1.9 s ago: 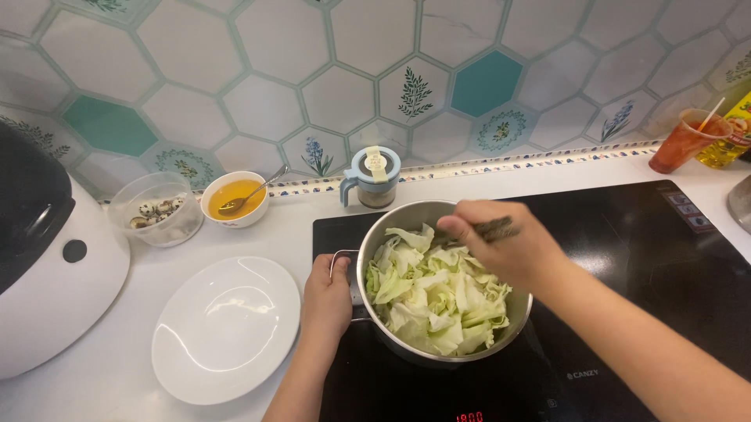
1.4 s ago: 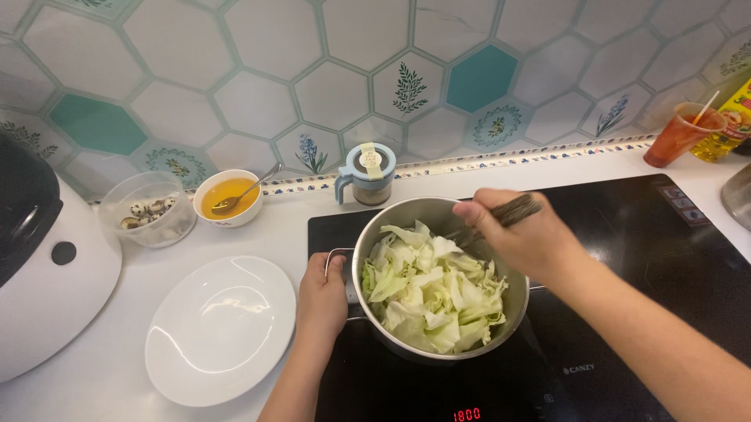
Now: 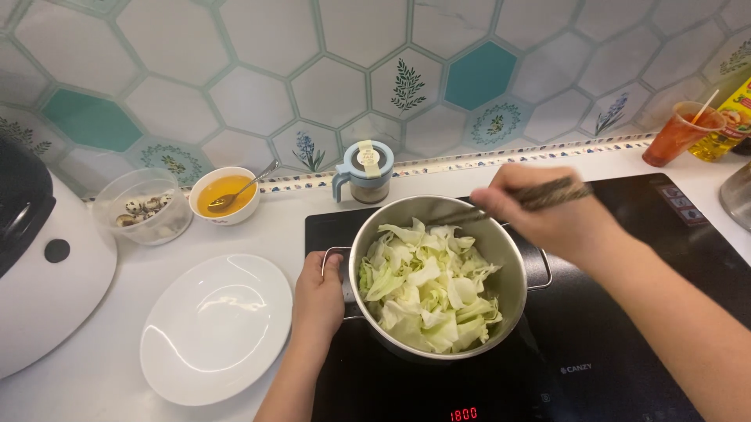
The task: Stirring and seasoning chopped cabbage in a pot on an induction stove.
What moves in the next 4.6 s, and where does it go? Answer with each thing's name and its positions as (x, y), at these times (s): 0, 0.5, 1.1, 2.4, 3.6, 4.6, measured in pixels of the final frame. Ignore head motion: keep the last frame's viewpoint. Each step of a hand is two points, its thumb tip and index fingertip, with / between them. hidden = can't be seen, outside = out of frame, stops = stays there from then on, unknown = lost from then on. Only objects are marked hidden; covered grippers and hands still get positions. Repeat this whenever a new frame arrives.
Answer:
pair of dark wooden chopsticks: (505, 205) (531, 205) (517, 202) (545, 190) (551, 207) (522, 210)
right hand: (480, 194)/(497, 203) (486, 203)/(504, 212) (479, 199)/(493, 207) (523, 158)/(516, 184) (592, 159)/(554, 197) (485, 206)/(490, 211)

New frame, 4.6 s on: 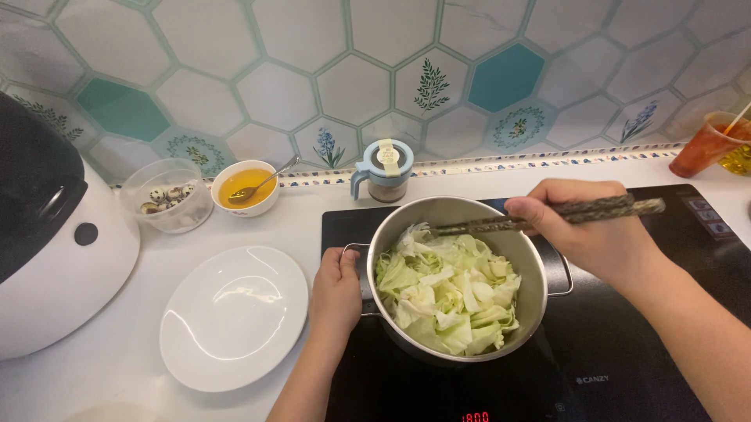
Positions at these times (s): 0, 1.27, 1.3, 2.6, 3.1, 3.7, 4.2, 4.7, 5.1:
pair of dark wooden chopsticks: (546, 218) (514, 217) (517, 221) (565, 215) (565, 231) (555, 257) (535, 260) (521, 288) (567, 254)
right hand: (507, 212)/(511, 218) (487, 232)/(492, 229) (491, 230)/(498, 226) (529, 211)/(528, 228) (526, 222)/(536, 252) (520, 253)/(524, 260) (510, 247)/(514, 264) (491, 274)/(509, 286) (550, 228)/(549, 250)

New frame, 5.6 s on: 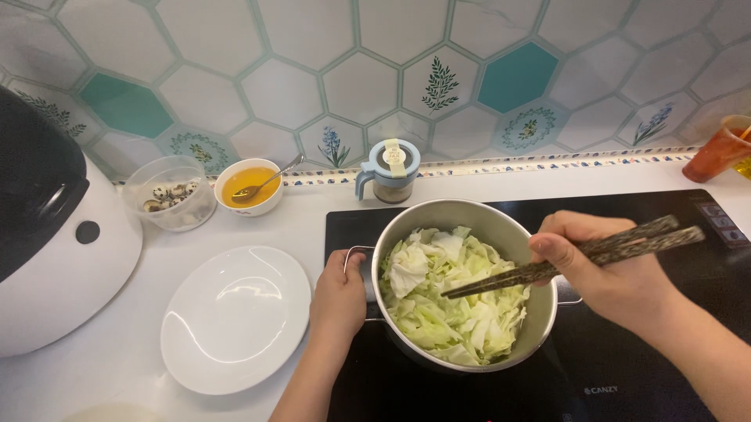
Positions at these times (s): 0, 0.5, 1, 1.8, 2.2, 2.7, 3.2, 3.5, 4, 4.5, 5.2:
pair of dark wooden chopsticks: (569, 261) (545, 243) (513, 297) (540, 265) (535, 261) (480, 277) (491, 267) (566, 215) (521, 232) (506, 243) (535, 234)
right hand: (537, 245)/(537, 263) (524, 233)/(522, 244) (484, 307)/(496, 299) (511, 261)/(513, 269) (507, 256)/(507, 264) (457, 290)/(465, 283) (462, 257)/(483, 263) (543, 188)/(536, 208) (491, 219)/(493, 231) (483, 226)/(473, 226) (508, 203)/(515, 236)

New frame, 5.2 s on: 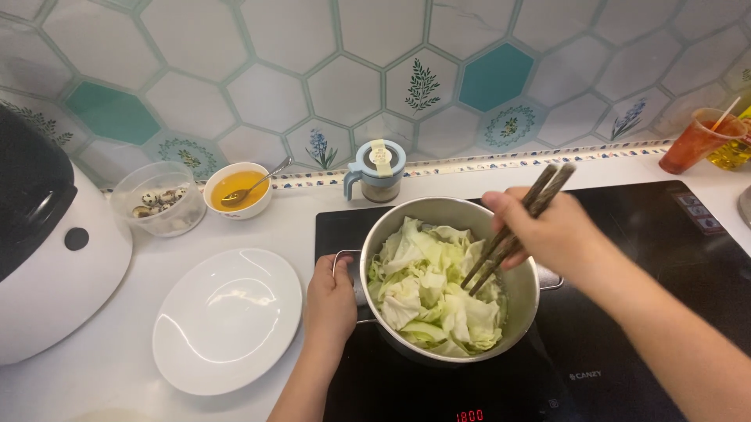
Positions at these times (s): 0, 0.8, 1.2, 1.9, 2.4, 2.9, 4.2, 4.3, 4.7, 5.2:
pair of dark wooden chopsticks: (516, 229) (555, 223) (506, 261) (509, 269) (494, 275) (482, 290) (473, 242) (454, 267) (479, 235) (513, 217)
right hand: (490, 199)/(498, 230) (538, 217)/(552, 216) (492, 259)/(499, 257) (485, 271)/(510, 276) (469, 273)/(481, 278) (457, 302)/(470, 297) (456, 236)/(462, 241) (432, 273)/(449, 266) (455, 241)/(460, 239) (483, 202)/(497, 214)

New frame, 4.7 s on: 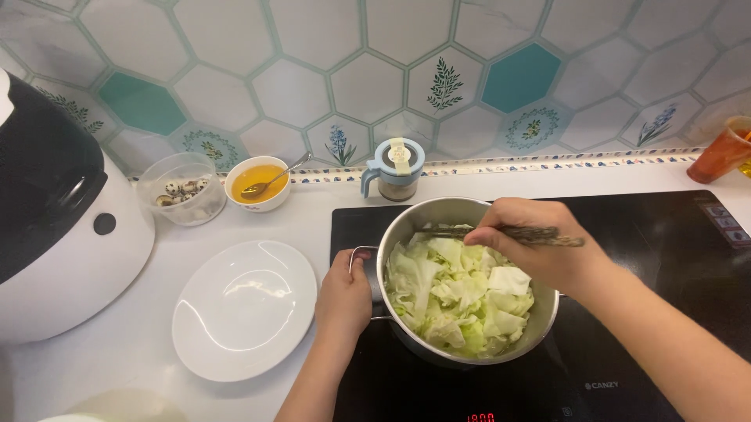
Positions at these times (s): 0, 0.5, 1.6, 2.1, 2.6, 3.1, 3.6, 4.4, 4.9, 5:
pair of dark wooden chopsticks: (499, 236) (534, 218) (544, 213) (551, 205) (546, 213) (548, 211) (536, 255) (558, 249) (542, 261) (553, 244)
right hand: (473, 240)/(479, 238) (503, 202)/(517, 215) (509, 181)/(526, 205) (514, 177)/(528, 204) (515, 182)/(520, 207) (524, 172)/(532, 206) (513, 267)/(525, 266) (524, 238)/(552, 247) (512, 248)/(531, 264) (525, 228)/(535, 246)

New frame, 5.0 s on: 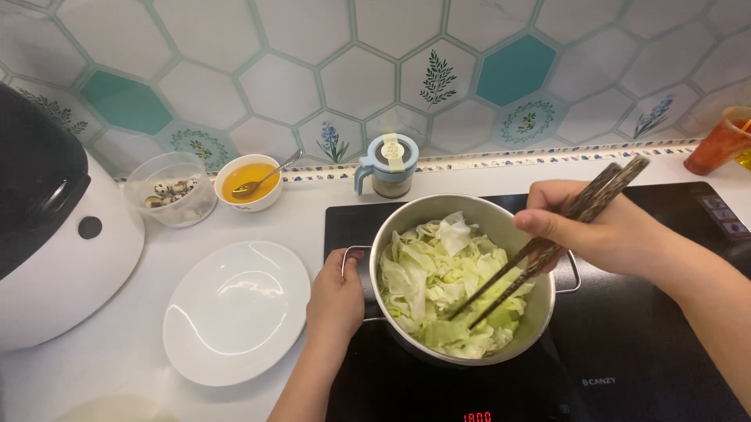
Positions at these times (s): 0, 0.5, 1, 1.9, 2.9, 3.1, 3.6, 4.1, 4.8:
pair of dark wooden chopsticks: (547, 240) (519, 275) (499, 290) (475, 244) (506, 223) (482, 263) (490, 256) (496, 242) (517, 224)
right hand: (518, 224)/(529, 243) (493, 273)/(507, 280) (469, 281)/(486, 287) (453, 254)/(459, 248) (478, 221)/(495, 230) (453, 267)/(470, 260) (464, 248)/(479, 250) (470, 225)/(471, 224) (487, 195)/(491, 217)

